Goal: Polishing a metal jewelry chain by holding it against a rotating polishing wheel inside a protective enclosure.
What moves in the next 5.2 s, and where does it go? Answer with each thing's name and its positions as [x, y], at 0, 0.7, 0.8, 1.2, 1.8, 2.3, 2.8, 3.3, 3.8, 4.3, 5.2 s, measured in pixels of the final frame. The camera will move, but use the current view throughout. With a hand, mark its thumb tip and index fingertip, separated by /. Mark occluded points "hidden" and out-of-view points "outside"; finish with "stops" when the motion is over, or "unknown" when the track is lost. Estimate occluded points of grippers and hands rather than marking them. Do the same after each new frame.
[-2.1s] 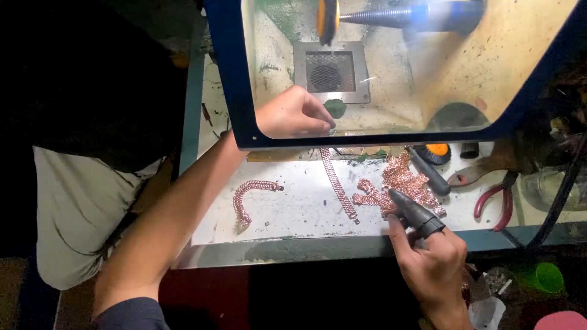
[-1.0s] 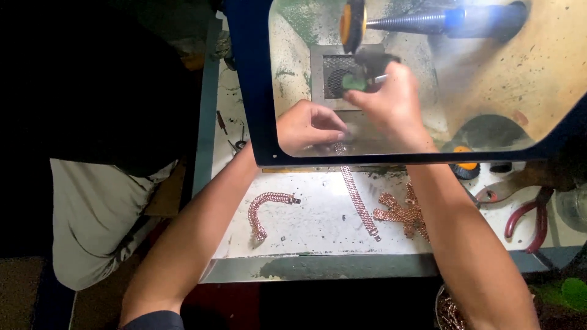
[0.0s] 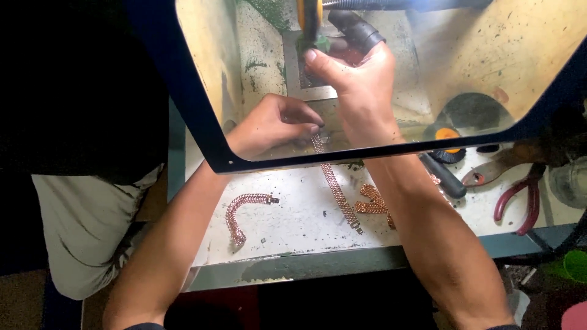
rose-gold chain bracelet: [332, 183] [335, 187] [331, 185] [326, 177] [325, 175] [313, 106] [319, 87] [321, 87] [319, 83] [321, 90] [315, 81]
green polishing compound lump: [315, 45] [348, 100] [348, 101] [349, 98] hidden hidden hidden hidden hidden hidden hidden
left hand: [320, 129]/[322, 127] [322, 138]/[320, 133] [317, 136]/[317, 131] [318, 133]/[325, 122] [317, 126]/[318, 116] [299, 57]/[291, 44] [308, 49]/[306, 31] [302, 51]/[298, 31] [296, 55]/[297, 31] stops
right hand: [306, 56]/[329, 19] [351, 106]/[347, 90] [356, 105]/[358, 95] [351, 104]/[362, 105] [324, 81]/[318, 99] [298, 84]/[292, 87] [306, 51]/[302, 69] [306, 52]/[298, 62] [305, 48]/[304, 67] [304, 46]/[303, 71] [302, 49]/[300, 66]

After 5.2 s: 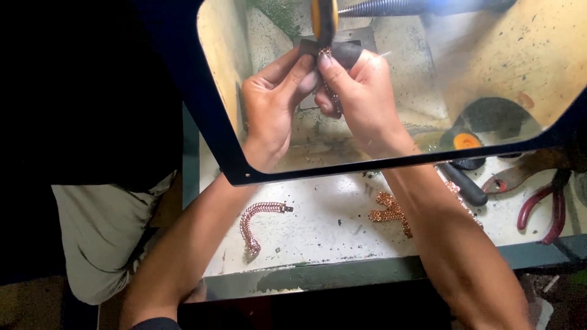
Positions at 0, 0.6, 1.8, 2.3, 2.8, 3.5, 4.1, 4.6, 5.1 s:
rose-gold chain bracelet: [330, 87] [330, 59] [327, 53] [325, 59] [327, 53] [327, 52] [324, 53] stops
left hand: [309, 63]/[308, 41] [310, 63]/[308, 41] [308, 61]/[307, 41] [307, 60]/[307, 39] [304, 59]/[306, 37] [304, 61]/[302, 39] [301, 60]/[303, 38] [302, 62]/[299, 41] [300, 61]/[296, 41]
right hand: [318, 56]/[315, 73] [322, 57]/[316, 76] [324, 59]/[310, 68] [317, 71]/[305, 64] [319, 57]/[309, 69] [319, 58]/[311, 78] [319, 59]/[308, 72] [318, 53]/[334, 87] [316, 56]/[341, 88]

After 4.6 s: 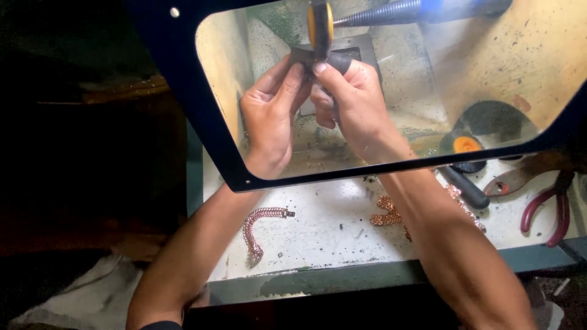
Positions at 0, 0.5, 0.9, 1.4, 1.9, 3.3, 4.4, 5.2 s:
rose-gold chain bracelet: [317, 62] [318, 63] [320, 65] [308, 77] [314, 97] [333, 54] [315, 81] [325, 70]
left hand: [300, 71]/[297, 51] [298, 70]/[294, 51] [298, 77]/[292, 56] [309, 88]/[281, 71] [311, 88]/[306, 78] [302, 53]/[300, 43] [293, 61]/[295, 44] [321, 55]/[321, 44]
right hand: [315, 62]/[332, 94] [313, 65]/[338, 95] [313, 75]/[312, 84] [298, 93]/[298, 111] [349, 82]/[348, 79] [341, 50]/[366, 70] [319, 94]/[328, 115] [315, 69]/[309, 78]

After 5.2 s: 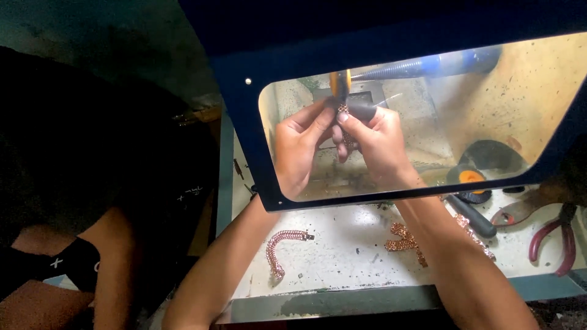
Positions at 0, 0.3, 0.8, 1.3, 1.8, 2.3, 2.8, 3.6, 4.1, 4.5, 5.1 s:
rose-gold chain bracelet: [344, 115] [345, 112] [344, 111] [341, 109] [339, 110] [340, 113] [341, 118] [339, 112] [339, 110] [341, 109] [328, 128]
left hand: [342, 104]/[341, 95] [336, 109]/[330, 93] [332, 111]/[325, 94] [329, 109]/[323, 94] [331, 108]/[325, 91] [327, 106]/[322, 89] [325, 105]/[320, 89] [324, 106]/[320, 90] [324, 106]/[320, 90] [324, 107]/[320, 91] [310, 117]/[316, 104]
right hand: [335, 113]/[330, 120] [337, 108]/[335, 125] [338, 110]/[334, 130] [332, 103]/[331, 130] [332, 111]/[332, 126] [334, 111]/[331, 123] [330, 106]/[326, 126] [329, 110]/[325, 126] [328, 112]/[325, 127] [329, 106]/[322, 124] [327, 138]/[328, 147]

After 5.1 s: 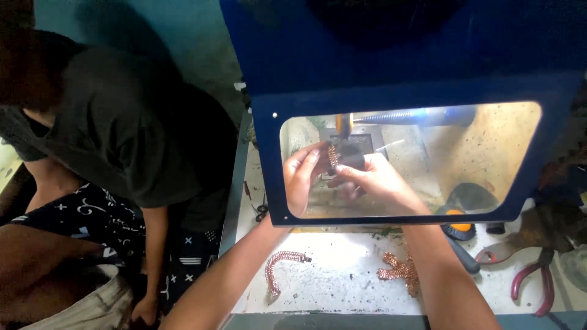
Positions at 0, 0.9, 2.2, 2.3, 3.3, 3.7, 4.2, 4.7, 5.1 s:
rose-gold chain bracelet: [333, 158] [328, 175] [338, 165] [335, 162] [351, 177] [348, 166] [350, 155] [348, 143] [349, 140]
green polishing compound lump: hidden hidden [359, 158] [357, 180] hidden hidden hidden hidden hidden
left hand: [318, 147]/[324, 137] [328, 183]/[331, 154] [336, 169]/[337, 156] [334, 167]/[334, 155] [341, 152]/[335, 145] [340, 145]/[336, 135] [349, 142]/[343, 130] stops
right hand: [332, 165]/[332, 174] [355, 179]/[366, 169] [359, 165]/[370, 154] [359, 178]/[369, 169] [341, 170]/[338, 171] [343, 147]/[337, 153] [343, 144]/[338, 155] [344, 142]/[338, 152] [345, 143]/[336, 146]

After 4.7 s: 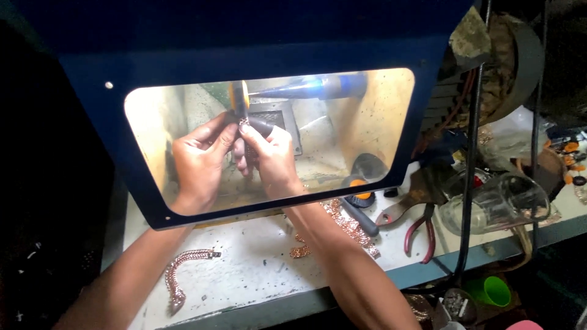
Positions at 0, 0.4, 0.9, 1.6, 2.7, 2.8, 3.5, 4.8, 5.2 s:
left hand: [243, 123]/[235, 108] [243, 127]/[234, 112] [236, 140]/[219, 118] [237, 124]/[228, 111] [237, 125]/[226, 110] [236, 130]/[223, 114] [238, 125]/[227, 111] stops
right hand: [240, 123]/[234, 135] [242, 125]/[233, 129] [240, 139]/[227, 135] [242, 123]/[238, 143] [241, 121]/[245, 146] [240, 124]/[245, 151] [241, 120]/[245, 150] [238, 123]/[238, 147] [237, 125]/[234, 143]

